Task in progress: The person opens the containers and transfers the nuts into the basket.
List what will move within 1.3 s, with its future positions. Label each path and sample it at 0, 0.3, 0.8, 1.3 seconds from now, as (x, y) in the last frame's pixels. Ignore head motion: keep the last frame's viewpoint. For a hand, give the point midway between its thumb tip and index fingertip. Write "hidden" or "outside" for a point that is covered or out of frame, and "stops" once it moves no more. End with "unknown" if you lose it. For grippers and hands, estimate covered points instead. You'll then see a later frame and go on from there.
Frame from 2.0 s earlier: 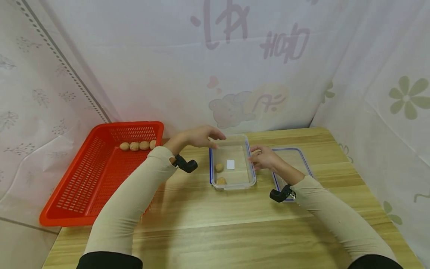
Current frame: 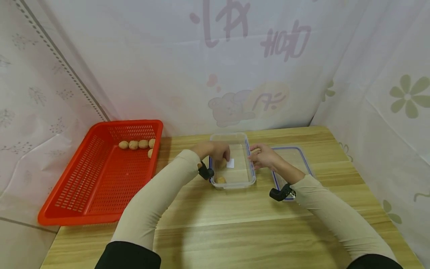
light brown walnut: (222, 162) (226, 154) (224, 144) hidden
left hand: (219, 161) (222, 155) (222, 144) unknown

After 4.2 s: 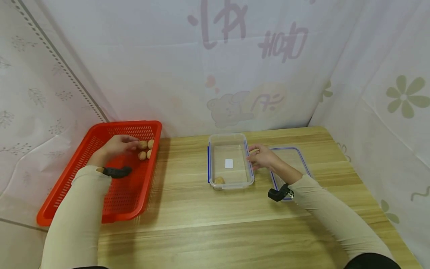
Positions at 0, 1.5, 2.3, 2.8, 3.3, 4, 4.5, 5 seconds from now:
light brown walnut: (219, 181) (219, 181) (219, 181) (219, 181) (220, 181) (223, 178) (227, 164) (223, 149)
left hand: (132, 142) (211, 142) (221, 171) (217, 180) (216, 183) (218, 179) (223, 164) (220, 149)

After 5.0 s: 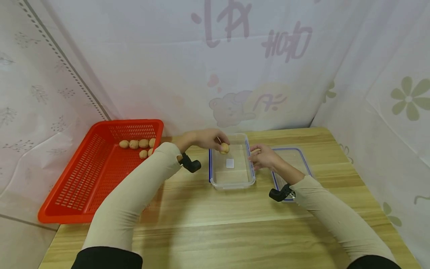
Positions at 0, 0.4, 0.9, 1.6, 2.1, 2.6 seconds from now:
light brown walnut: (224, 148) (209, 134) (175, 123) (141, 131) (130, 144) hidden
left hand: (221, 147) (205, 134) (170, 121) (134, 131) (124, 144) unknown

